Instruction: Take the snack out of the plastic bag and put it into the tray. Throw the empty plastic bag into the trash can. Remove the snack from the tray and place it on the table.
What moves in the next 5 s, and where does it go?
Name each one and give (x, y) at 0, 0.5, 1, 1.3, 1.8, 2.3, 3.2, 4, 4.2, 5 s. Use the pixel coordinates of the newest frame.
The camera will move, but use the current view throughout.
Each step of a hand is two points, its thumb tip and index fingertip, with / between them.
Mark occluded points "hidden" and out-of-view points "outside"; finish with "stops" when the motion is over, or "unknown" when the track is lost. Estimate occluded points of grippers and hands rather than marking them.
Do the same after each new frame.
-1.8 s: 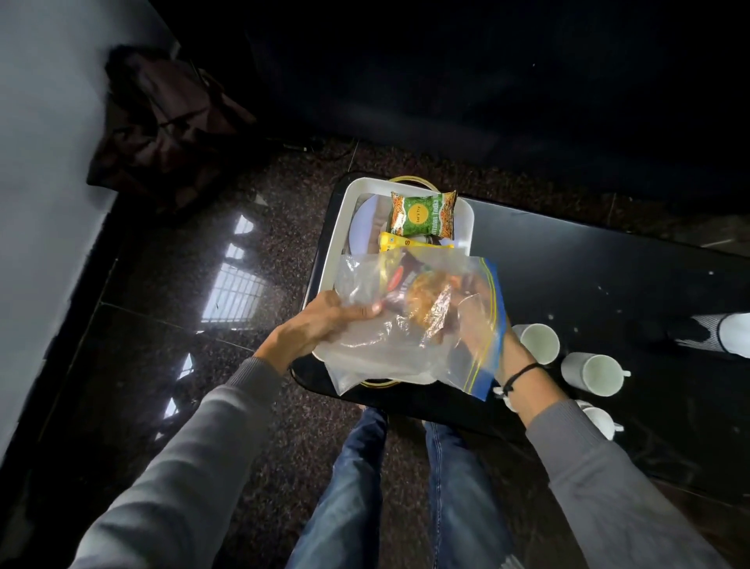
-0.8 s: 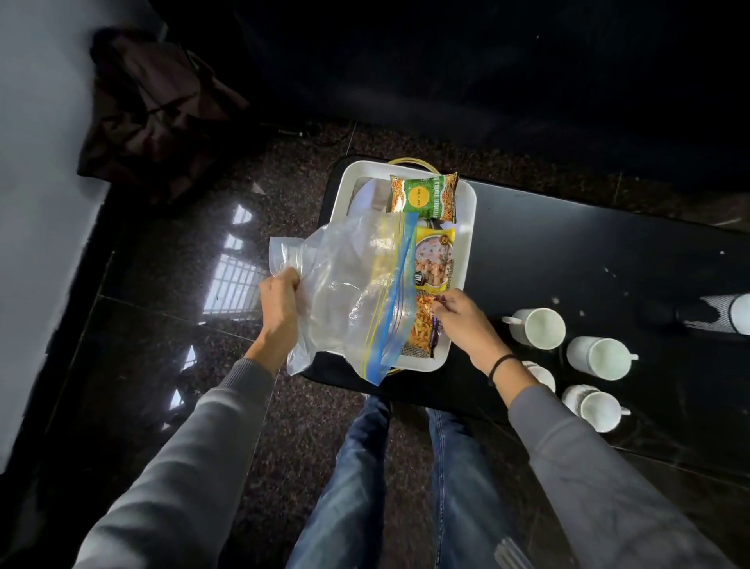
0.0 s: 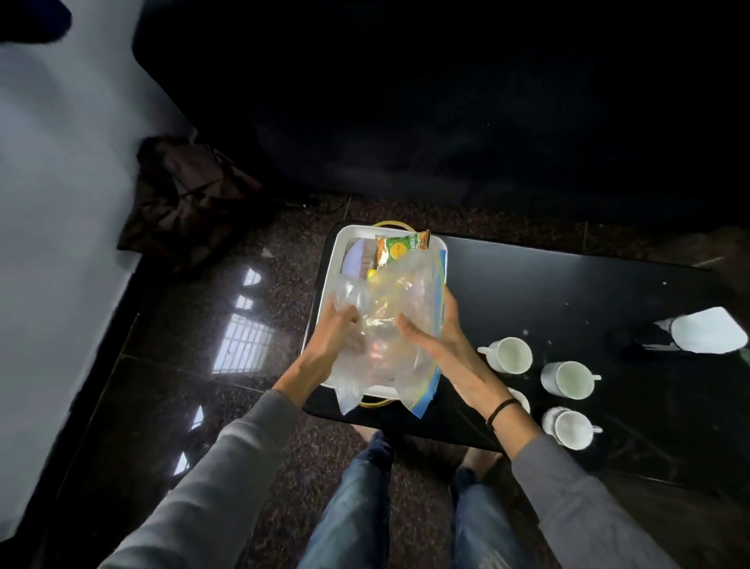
clear zip plastic bag: (387, 328) (559, 386) (681, 393) (686, 402) outside outside outside outside outside hidden
left hand: (354, 319)/(361, 304) (547, 356)/(545, 353) (713, 447)/(659, 296) (710, 413)/(688, 342) outside outside outside outside outside (513, 354)/(511, 351)
right hand: (399, 316)/(427, 277) (552, 369)/(552, 330) (671, 381)/(668, 370) (700, 393)/(664, 362) outside outside outside outside outside (520, 341)/(522, 343)

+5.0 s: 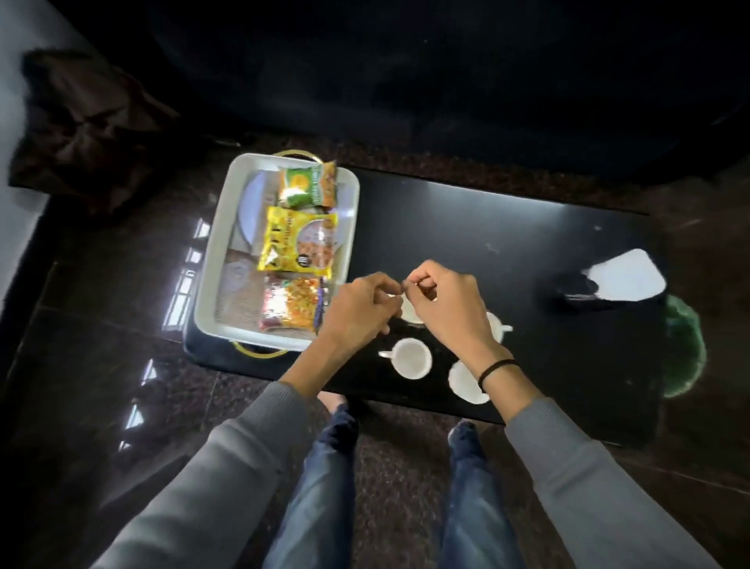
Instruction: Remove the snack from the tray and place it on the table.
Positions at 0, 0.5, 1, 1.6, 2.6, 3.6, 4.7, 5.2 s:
maroon Mixture snack packet: (292, 303) (292, 303) (291, 302) (338, 261) (396, 221) stops
yellow Zoff soya chunks packet: (298, 242) (298, 242) (298, 242) (298, 242) (298, 242) (300, 244) (394, 224) (468, 234)
left hand: (399, 298)/(400, 295) (271, 286)/(255, 276) (282, 297)/(277, 280) (323, 255)/(323, 248) (374, 226)/(380, 195) (290, 248)/(261, 243) (386, 217)/(380, 209) (456, 218)/(440, 198)
right hand: (404, 283)/(408, 285) (293, 282)/(307, 280) (288, 305)/(304, 277) (335, 254)/(344, 252) (400, 232)/(396, 218) (317, 237)/(330, 213) (402, 214)/(404, 218) (472, 236)/(485, 237)

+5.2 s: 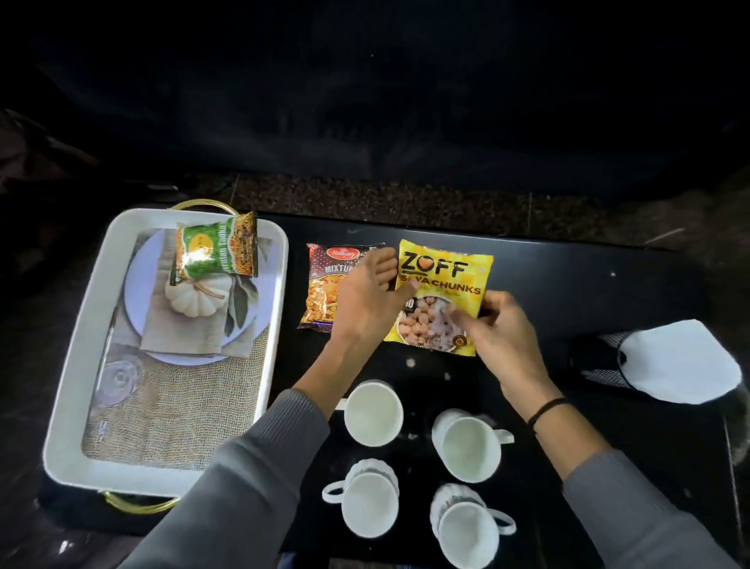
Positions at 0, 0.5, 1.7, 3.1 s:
green snack packet: (214, 248) (214, 248) (219, 281) (516, 306)
left hand: (420, 281)/(396, 252) (387, 300)/(389, 275) (202, 272)/(193, 272) (496, 295)/(491, 279)
right hand: (445, 303)/(462, 303) (423, 308)/(427, 281) (201, 304)/(233, 252) (524, 310)/(546, 296)

